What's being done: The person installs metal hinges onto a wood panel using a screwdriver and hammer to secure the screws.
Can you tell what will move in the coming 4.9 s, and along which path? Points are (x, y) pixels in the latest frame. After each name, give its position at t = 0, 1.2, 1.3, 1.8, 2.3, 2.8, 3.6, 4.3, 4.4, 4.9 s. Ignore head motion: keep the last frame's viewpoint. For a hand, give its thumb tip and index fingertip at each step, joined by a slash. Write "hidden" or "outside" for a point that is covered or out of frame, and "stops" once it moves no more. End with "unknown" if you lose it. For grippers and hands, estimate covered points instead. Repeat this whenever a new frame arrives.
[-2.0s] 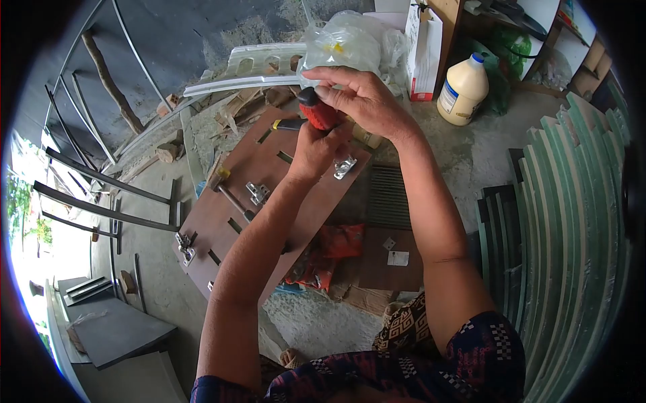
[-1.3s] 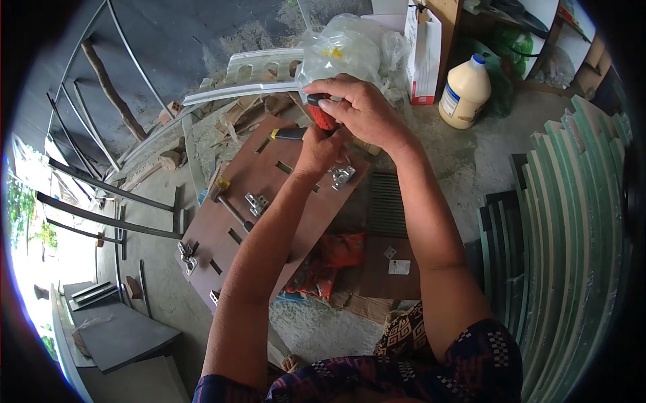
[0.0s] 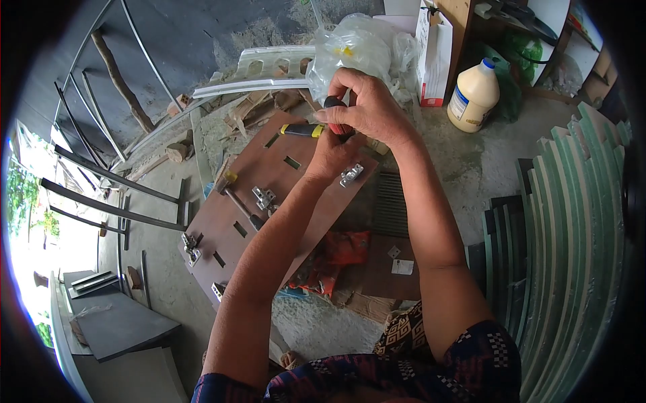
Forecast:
red and black screwdriver: (339, 125) (307, 153) (307, 154) (307, 150) (309, 151) (306, 156) (303, 156) (304, 158) (304, 158) (294, 154)
left hand: (364, 138)/(359, 132) (331, 159)/(333, 161) (331, 159)/(334, 162) (332, 158)/(335, 158) (334, 157)/(336, 155) (331, 159)/(332, 158) (329, 161)/(328, 156) (333, 164)/(331, 155) (333, 166)/(331, 156) (322, 162)/(323, 155)
right hand: (321, 117)/(336, 99) (284, 145)/(291, 128) (284, 145)/(290, 129) (292, 140)/(284, 127) (284, 152)/(298, 124) (275, 155)/(292, 128) (283, 149)/(288, 130) (278, 154)/(285, 132) (284, 155)/(283, 137) (271, 152)/(286, 128)

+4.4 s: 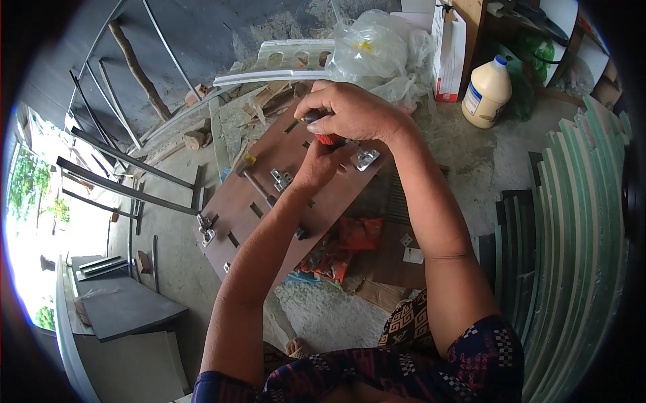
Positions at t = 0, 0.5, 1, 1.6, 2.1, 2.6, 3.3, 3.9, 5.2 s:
red and black screwdriver: (325, 138) (316, 135) (313, 138) (313, 138) (316, 140) (315, 138) (316, 141) (314, 139) (316, 162)
left hand: (352, 148)/(350, 140) (342, 144)/(342, 139) (334, 147)/(336, 145) (335, 147)/(336, 142) (338, 148)/(336, 144) (340, 145)/(339, 143) (341, 146)/(339, 143) (337, 146)/(335, 141) (342, 177)/(334, 164)
right hand: (308, 132)/(307, 116) (295, 129)/(310, 108) (296, 129)/(300, 112) (299, 128)/(307, 110) (298, 133)/(303, 113) (300, 130)/(308, 112) (298, 130)/(307, 112) (290, 134)/(312, 109) (295, 159)/(310, 136)

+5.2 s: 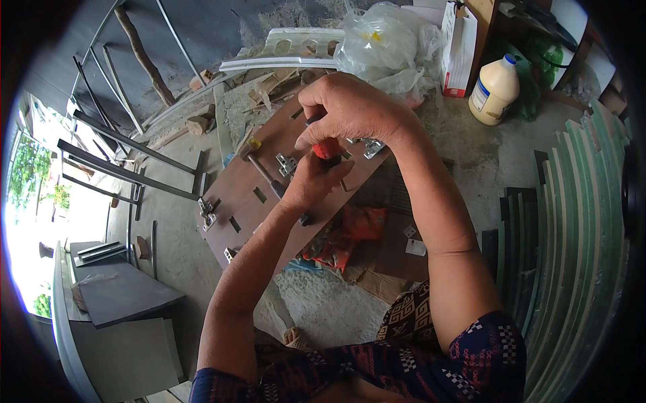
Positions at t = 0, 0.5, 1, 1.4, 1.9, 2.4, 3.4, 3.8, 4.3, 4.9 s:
red and black screwdriver: (326, 150) (321, 150) (320, 152) (319, 151) (321, 151) (317, 151) (280, 186) (275, 191) stops
left hand: (351, 166)/(342, 153) (347, 167)/(340, 153) (349, 168)/(341, 153) (347, 168)/(340, 153) (348, 167)/(339, 152) (345, 166)/(338, 155) (310, 197)/(306, 183) (307, 206)/(304, 190) (296, 204)/(291, 179) (300, 205)/(297, 182)
right hand: (306, 145)/(322, 123) (305, 135)/(308, 122) (301, 143)/(324, 118) (304, 135)/(304, 128) (299, 141)/(322, 114) (299, 137)/(297, 129) (251, 182)/(262, 161) (254, 186)/(243, 179) (240, 182)/(263, 165) (244, 184)/(253, 170)

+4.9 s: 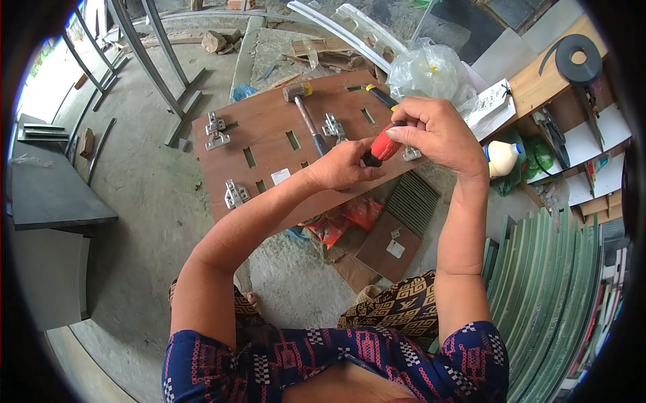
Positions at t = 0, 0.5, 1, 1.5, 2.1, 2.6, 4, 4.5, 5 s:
red and black screwdriver: (383, 148) (382, 152) (379, 155) (382, 157) (376, 152) (352, 151) (318, 180) stops
left hand: (383, 173)/(379, 152) (383, 176)/(377, 160) (381, 177)/(381, 162) (386, 178)/(384, 164) (377, 178)/(376, 160) (348, 195)/(346, 180) (320, 210)/(321, 198) (316, 210)/(321, 198) (314, 212)/(319, 197)
right hand: (395, 133)/(403, 126) (384, 135)/(406, 130) (392, 137)/(396, 131) (386, 142)/(407, 130) (388, 136)/(393, 132) (358, 129)/(366, 123) (323, 165)/(348, 148) (331, 161)/(331, 148) (313, 163)/(344, 148)

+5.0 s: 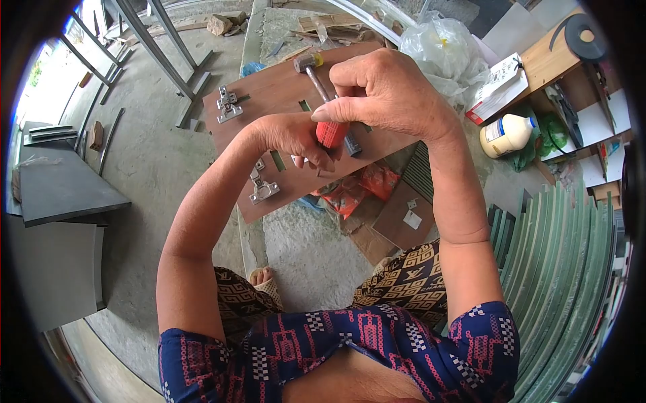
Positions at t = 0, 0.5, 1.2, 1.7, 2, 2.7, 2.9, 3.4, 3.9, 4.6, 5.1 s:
red and black screwdriver: (331, 134) (325, 127) (323, 64) (326, 71) (327, 68) (331, 70) (335, 71) (336, 70) (308, 39) stops
left hand: (329, 173)/(334, 158) (327, 169)/(333, 156) (346, 94)/(344, 84) (343, 95)/(341, 85) (342, 97)/(339, 87) (343, 102)/(341, 87) (345, 102)/(343, 87) (346, 102)/(343, 91) (316, 64)/(316, 46) (312, 63)/(311, 46) (317, 60)/(311, 46)
right hand: (326, 114)/(357, 101) (331, 110)/(328, 95) (327, 47)/(327, 29) (337, 54)/(329, 39) (335, 52)/(329, 37) (329, 54)/(332, 42) (327, 53)/(340, 48) (334, 49)/(335, 41) (301, 16)/(301, 11) (302, 21)/(299, 14) (293, 21)/(324, 20)

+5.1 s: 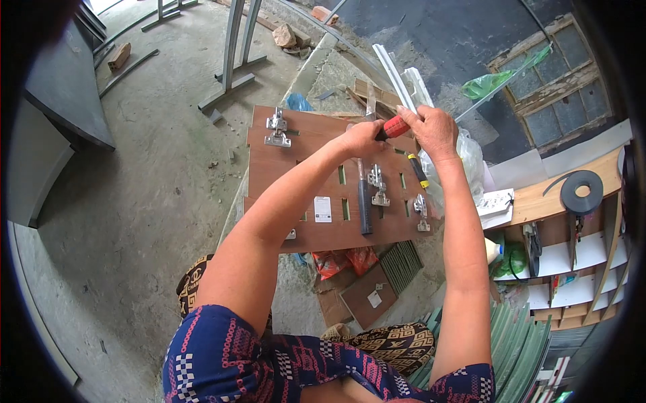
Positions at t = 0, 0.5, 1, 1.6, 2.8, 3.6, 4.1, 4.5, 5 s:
red and black screwdriver: (394, 128) (396, 131) (396, 127) (373, 103) (379, 104) (376, 105) (360, 113) hidden hidden
left hand: (385, 147)/(384, 130) (387, 151)/(385, 135) (387, 147)/(384, 130) (374, 122)/(370, 106) (373, 120)/(367, 106) (371, 124)/(364, 110) (365, 119)/(360, 109) unknown
right hand: (400, 112)/(417, 125) (408, 121)/(414, 119) (403, 110)/(417, 121) (381, 98)/(388, 90) (378, 89)/(400, 95) (375, 89)/(395, 97) (355, 100)/(371, 108) unknown

